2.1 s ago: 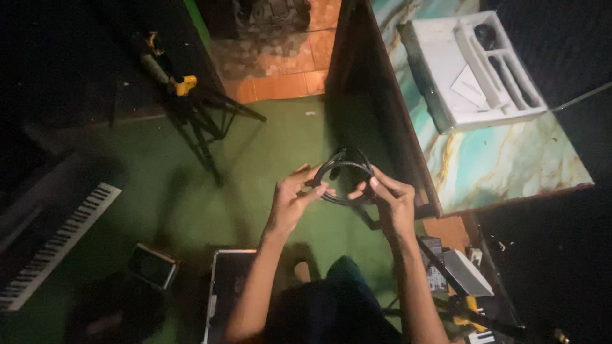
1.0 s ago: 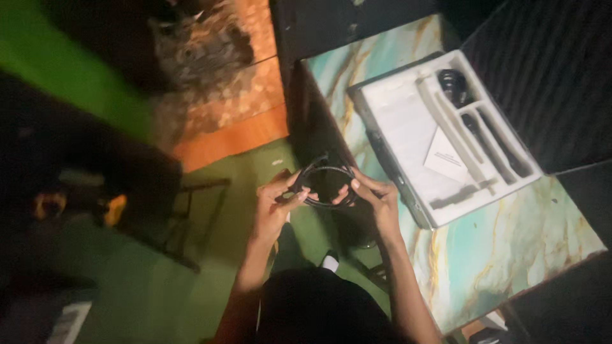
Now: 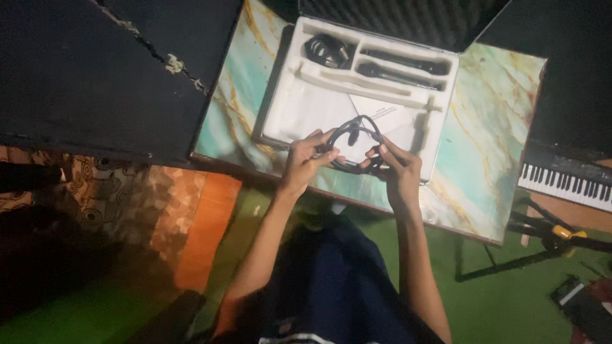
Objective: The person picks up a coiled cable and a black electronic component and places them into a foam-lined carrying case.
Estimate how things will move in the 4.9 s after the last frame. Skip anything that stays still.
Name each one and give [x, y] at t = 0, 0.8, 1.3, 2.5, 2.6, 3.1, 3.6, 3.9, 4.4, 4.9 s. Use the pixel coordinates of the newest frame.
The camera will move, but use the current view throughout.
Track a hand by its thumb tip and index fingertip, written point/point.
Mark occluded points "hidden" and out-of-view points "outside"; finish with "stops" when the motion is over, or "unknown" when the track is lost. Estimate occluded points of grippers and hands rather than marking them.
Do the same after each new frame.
thin black coiled cable: [355, 145] [348, 124] [357, 132] [358, 133] [358, 131] [363, 112] [369, 99] [377, 96] [377, 90] [375, 83]
left hand: [338, 153]/[340, 128] [336, 128]/[338, 114] [343, 135]/[345, 121] [342, 129]/[345, 123] [343, 123]/[341, 113] [361, 102]/[363, 89] [351, 79]/[354, 78] [367, 94]/[369, 93] [369, 88]/[371, 90] [372, 90]/[370, 82]
right hand: [382, 146]/[375, 132] [365, 127]/[363, 123] [366, 145]/[375, 141] [367, 122]/[371, 122] [368, 121]/[371, 120] [376, 105]/[379, 98] [390, 108]/[391, 101] [393, 101]/[395, 96] [394, 98]/[391, 95] [372, 112]/[375, 95]

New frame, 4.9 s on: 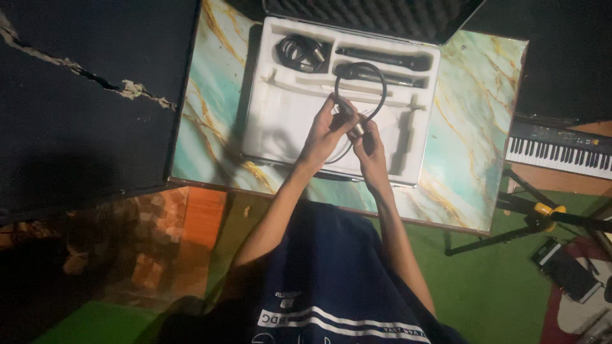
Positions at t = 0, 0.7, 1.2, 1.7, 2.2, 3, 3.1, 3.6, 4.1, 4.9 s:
thin black coiled cable: [358, 107] [349, 124] [365, 117] [348, 124] [343, 130] [345, 127] [344, 128] [340, 129] [346, 133] [347, 124]
left hand: [356, 118]/[353, 108] [360, 134]/[353, 106] [342, 159]/[340, 169] [321, 133]/[333, 126] [331, 132]/[335, 120] [332, 133]/[341, 111] [332, 130]/[338, 109] [329, 116]/[335, 111] [340, 122]/[344, 117] [329, 102]/[341, 107]
right hand: [357, 137]/[359, 116] [375, 123]/[371, 115] [391, 118]/[383, 108] [375, 129]/[370, 123] [370, 134]/[363, 135] [358, 137]/[358, 130] [358, 136]/[358, 130] [353, 140]/[353, 128] [347, 150]/[386, 104] [366, 129]/[358, 127]

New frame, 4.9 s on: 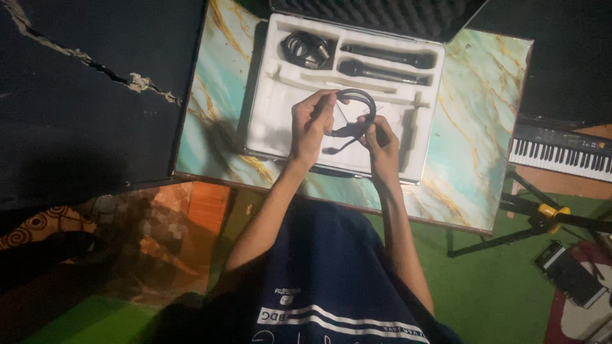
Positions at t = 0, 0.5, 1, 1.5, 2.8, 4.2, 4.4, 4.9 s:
thin black coiled cable: [351, 118] [359, 117] [360, 113] [362, 110] [348, 126] [314, 111] [312, 102] [318, 61]
left hand: [334, 95]/[345, 100] [330, 98]/[345, 102] [300, 113]/[316, 128] [320, 128]/[348, 123] [331, 112]/[337, 129] [313, 86]/[315, 103] [306, 83]/[309, 89] [275, 91]/[279, 89]
right hand: [370, 124]/[362, 122] [383, 120]/[374, 111] [388, 117]/[379, 112] [392, 119]/[383, 113] [352, 130]/[377, 101] [327, 95]/[328, 88] [326, 84]/[324, 83] [341, 40]/[337, 49]

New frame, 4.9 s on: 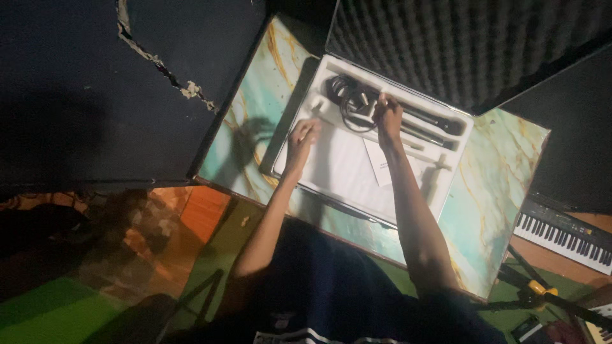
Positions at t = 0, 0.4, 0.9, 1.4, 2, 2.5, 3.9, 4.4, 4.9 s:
thin black coiled cable: [360, 109] [352, 93] [349, 93] [348, 92] [347, 91] [350, 90] [363, 110] [363, 110] hidden
left hand: [316, 128]/[319, 125] [304, 167]/[308, 167] [307, 165]/[313, 166] [314, 153]/[319, 156] [322, 148]/[327, 151] [325, 144]/[331, 147] [451, 292]/[462, 286] outside outside
right hand: [383, 95]/[377, 101] [373, 79]/[367, 82] [365, 86]/[366, 81] [334, 109]/[358, 80] [336, 105]/[365, 80] [347, 101]/[375, 78] outside outside outside

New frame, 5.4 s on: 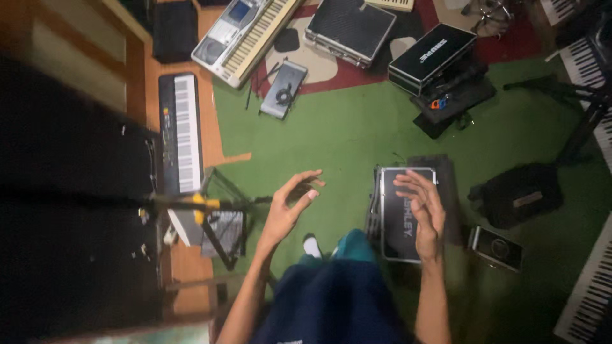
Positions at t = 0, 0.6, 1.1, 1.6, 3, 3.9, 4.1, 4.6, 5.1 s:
left hand: [315, 197]/[317, 176] [342, 62]/[339, 46] outside outside outside [266, 71]/[262, 70] [273, 86]/[270, 86] [287, 103]/[283, 107] [291, 107]/[289, 115]
right hand: [413, 200]/[408, 173] [427, 39]/[415, 28] outside outside outside [279, 49]/[275, 48] [285, 64]/[283, 64] [290, 84]/[287, 81] [287, 94]/[284, 89]

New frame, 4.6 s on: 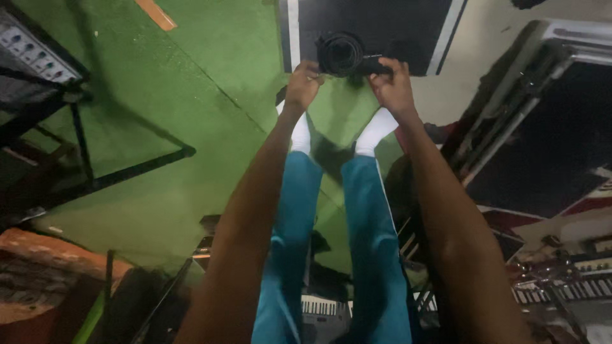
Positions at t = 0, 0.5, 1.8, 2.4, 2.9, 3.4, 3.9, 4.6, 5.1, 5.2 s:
thick black coiled cable: [340, 54] [340, 55] [346, 63] [370, 132] outside hidden hidden hidden outside outside
left hand: [323, 76]/[314, 62] [335, 61]/[318, 59] [339, 68]/[333, 55] [353, 131]/[348, 111] [371, 306]/[356, 262] unknown
right hand: [371, 74]/[379, 58] [355, 54]/[368, 37] [355, 61]/[365, 47] [383, 149]/[413, 124] outside unknown

